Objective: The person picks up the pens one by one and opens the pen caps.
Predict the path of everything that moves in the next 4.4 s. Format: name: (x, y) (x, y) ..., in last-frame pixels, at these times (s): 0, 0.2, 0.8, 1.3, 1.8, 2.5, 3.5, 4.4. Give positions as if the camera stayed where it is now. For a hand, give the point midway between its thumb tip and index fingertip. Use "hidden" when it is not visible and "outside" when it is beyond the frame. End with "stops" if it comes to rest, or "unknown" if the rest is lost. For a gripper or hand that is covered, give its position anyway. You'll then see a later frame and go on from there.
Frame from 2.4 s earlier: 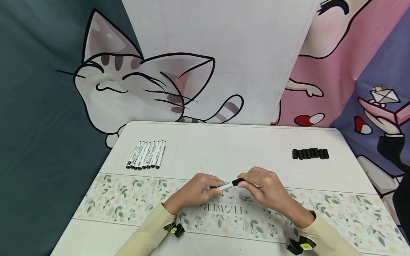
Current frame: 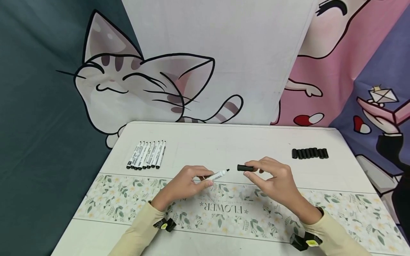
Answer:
white marker pen: (214, 177) (210, 172) (194, 161) (175, 154) (153, 149) (129, 143) (130, 153) (132, 153)
black pen cap: (245, 168) (249, 166) (260, 160) (266, 159) (276, 158) (288, 158) (292, 161) (309, 158)
left hand: (214, 181) (210, 176) (194, 166) (176, 159) (152, 151) (126, 145) (126, 153) (129, 147)
right hand: (245, 171) (250, 169) (262, 162) (268, 162) (278, 161) (289, 160) (295, 164) (311, 158)

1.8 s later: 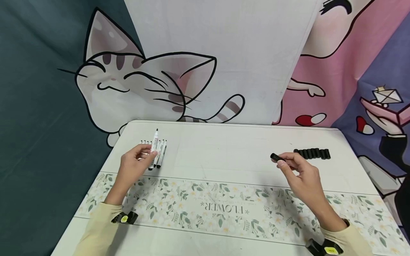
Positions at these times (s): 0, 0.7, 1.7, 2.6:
white marker pen: (154, 148) (130, 142) (131, 152) (133, 152)
black pen cap: (277, 159) (290, 158) (294, 162) (311, 158)
left hand: (153, 150) (127, 144) (127, 152) (130, 146)
right hand: (280, 161) (291, 160) (297, 164) (313, 158)

